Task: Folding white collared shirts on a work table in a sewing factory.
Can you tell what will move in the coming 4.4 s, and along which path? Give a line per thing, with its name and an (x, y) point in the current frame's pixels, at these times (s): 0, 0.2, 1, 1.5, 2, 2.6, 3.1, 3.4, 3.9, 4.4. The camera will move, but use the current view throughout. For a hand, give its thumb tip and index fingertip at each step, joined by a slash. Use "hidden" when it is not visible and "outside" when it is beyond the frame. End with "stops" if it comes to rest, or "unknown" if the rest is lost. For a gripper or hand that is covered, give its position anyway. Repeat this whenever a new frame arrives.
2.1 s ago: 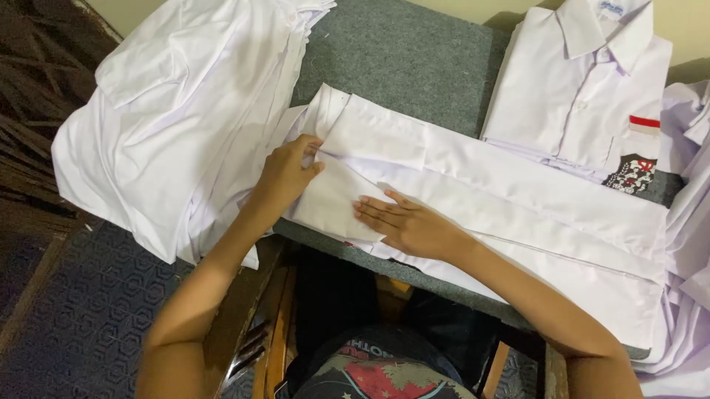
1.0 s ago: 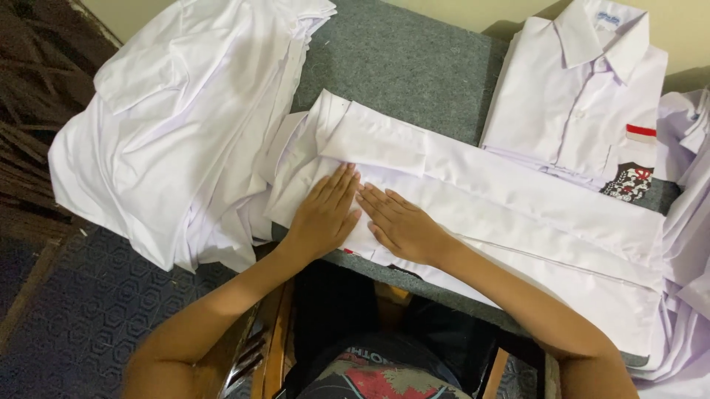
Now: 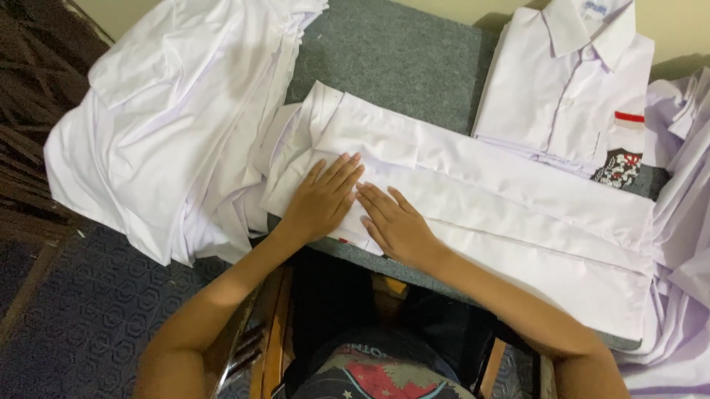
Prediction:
left hand: (354, 196)/(365, 168) (349, 202)/(359, 176) (349, 204)/(363, 182) (453, 254)/(463, 212) (482, 255)/(482, 216) (497, 247)/(496, 214) (496, 256)/(494, 219) (523, 284)/(524, 243) (554, 308)/(568, 275) (537, 284)/(546, 252)
right hand: (363, 224)/(354, 196) (366, 230)/(356, 200) (440, 253)/(430, 223) (455, 249)/(446, 224) (496, 250)/(499, 217) (460, 257)/(470, 221) (544, 268)/(561, 244) (577, 289)/(608, 270) (584, 293)/(614, 278) (520, 275)/(537, 249)

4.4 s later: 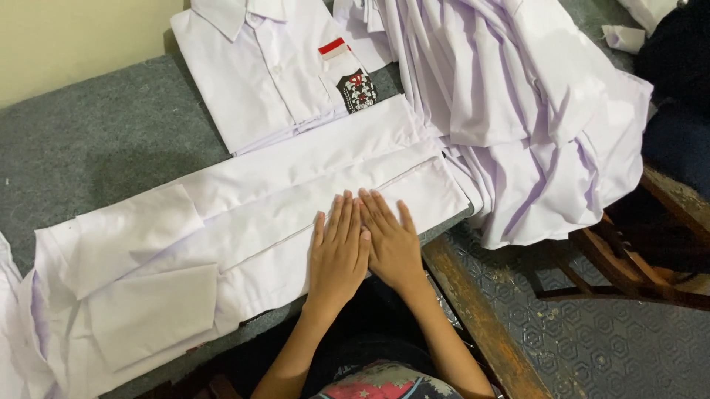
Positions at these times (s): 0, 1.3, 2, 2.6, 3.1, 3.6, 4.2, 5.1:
left hand: (367, 234)/(357, 200) (396, 232)/(376, 195) (397, 233)/(375, 196) (394, 234)/(377, 198) (378, 265)/(376, 226) (307, 269)/(295, 232) (214, 284)/(187, 250) (141, 318)/(105, 299)
right hand: (361, 230)/(356, 199) (434, 176)/(450, 141) (386, 192)/(387, 176) (390, 213)/(392, 183) (416, 200)/(421, 170) (313, 259)/(299, 230) (260, 272)/(242, 248) (223, 312)/(206, 281)

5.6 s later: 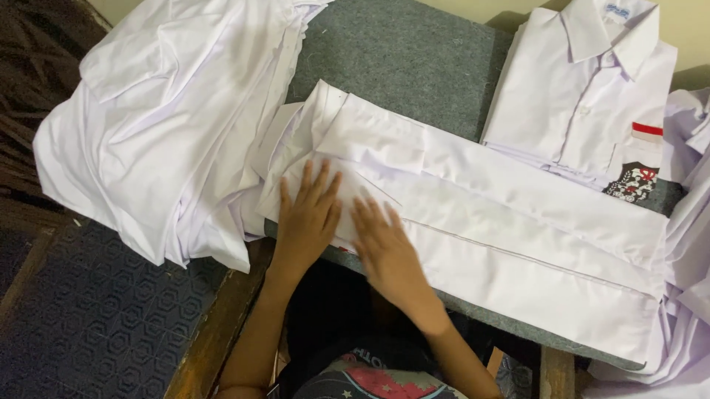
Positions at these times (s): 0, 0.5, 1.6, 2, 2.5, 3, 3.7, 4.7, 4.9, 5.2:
left hand: (340, 201)/(343, 173) (318, 194)/(316, 163) (391, 215)/(392, 184) (463, 259)/(472, 227) (467, 233)/(485, 200) (435, 185)/(465, 171) (458, 191)/(463, 178) (478, 195)/(479, 155) (476, 193)/(477, 156) (422, 159)/(423, 121)
right hand: (352, 243)/(348, 209) (352, 244)/(350, 211) (525, 251)/(539, 225) (465, 253)/(475, 223) (529, 237)/(543, 212) (533, 218)/(531, 194) (546, 224)/(548, 206) (615, 221)/(634, 213) (598, 219)/(626, 212) (457, 199)/(467, 167)

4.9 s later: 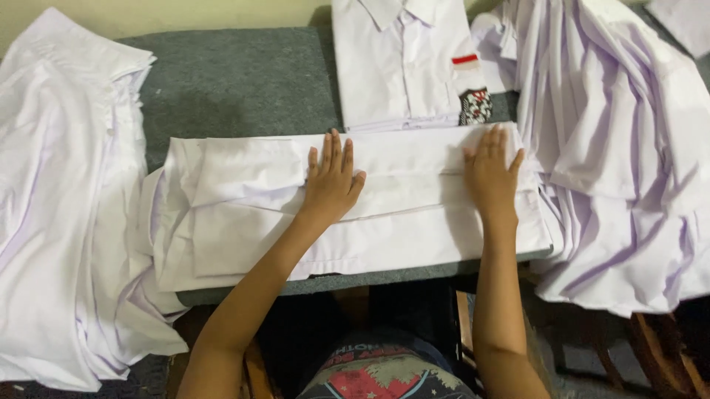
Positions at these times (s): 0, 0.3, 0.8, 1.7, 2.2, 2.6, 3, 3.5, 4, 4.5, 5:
left hand: (362, 174)/(349, 142) (300, 167)/(284, 134) (221, 164)/(201, 151) (183, 133)/(152, 110) (161, 127)/(167, 123) (231, 171)/(220, 147) (233, 174)/(199, 147) (232, 173)/(196, 147) (224, 171)/(204, 147) (232, 182)/(237, 163) (210, 171)/(210, 167)
right hand: (466, 149)/(486, 133) (349, 187)/(344, 156) (292, 170)/(303, 140) (304, 237)/(289, 233) (286, 192)/(259, 200) (248, 190)/(234, 171) (300, 171)/(301, 145) (400, 164)/(404, 139) (461, 154)/(471, 133) (302, 207)/(283, 207) (290, 147)/(295, 149)

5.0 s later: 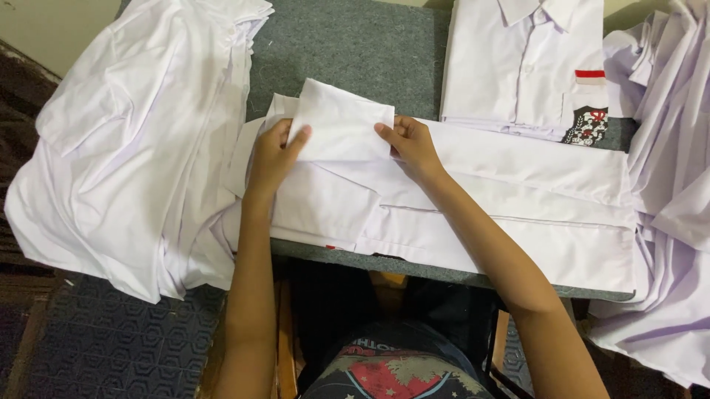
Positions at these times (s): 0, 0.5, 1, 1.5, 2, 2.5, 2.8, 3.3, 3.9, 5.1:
left hand: (306, 130)/(303, 126) (296, 127)/(292, 131) (298, 133)/(285, 123) (334, 142)/(324, 113) (336, 139)/(321, 111) (327, 145)/(318, 117) (328, 144)/(320, 117) (330, 144)/(321, 118) (497, 203)/(499, 169) (581, 168)/(612, 142)
right hand: (378, 125)/(380, 128) (383, 125)/(383, 132) (377, 120)/(389, 121) (345, 150)/(339, 123) (377, 147)/(376, 122) (344, 153)/(342, 127) (381, 152)/(378, 127) (500, 170)/(501, 146) (592, 206)/(601, 184) (572, 284)/(606, 296)

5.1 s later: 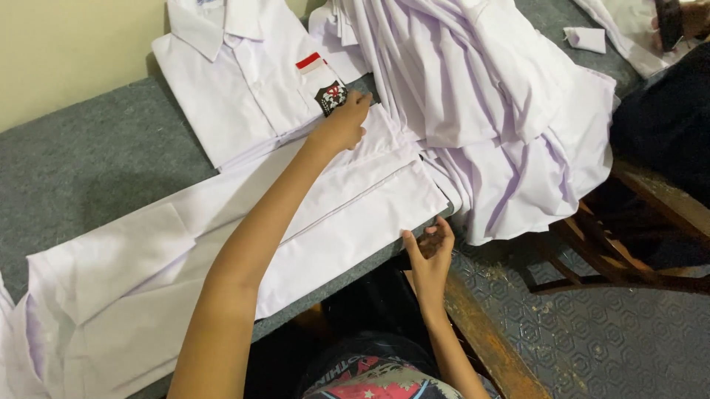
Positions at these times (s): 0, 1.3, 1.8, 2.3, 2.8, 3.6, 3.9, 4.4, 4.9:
white collared short-sleeved shirt: (244, 244) (250, 244) (249, 245) (250, 245) (249, 244) (249, 244) (249, 244) (249, 244) (259, 240)
left hand: (363, 132)/(368, 99) (286, 147)/(310, 137) (309, 157)/(318, 142) (306, 148)/(321, 136) (346, 190)/(339, 156) unknown
right hand: (405, 231)/(436, 219) (365, 250)/(352, 234) (362, 253)/(353, 244) (364, 254)/(352, 245) (345, 244)/(336, 223) (387, 212)/(382, 213) (419, 194)/(415, 187) (370, 217)/(366, 195) (320, 132)/(328, 125)

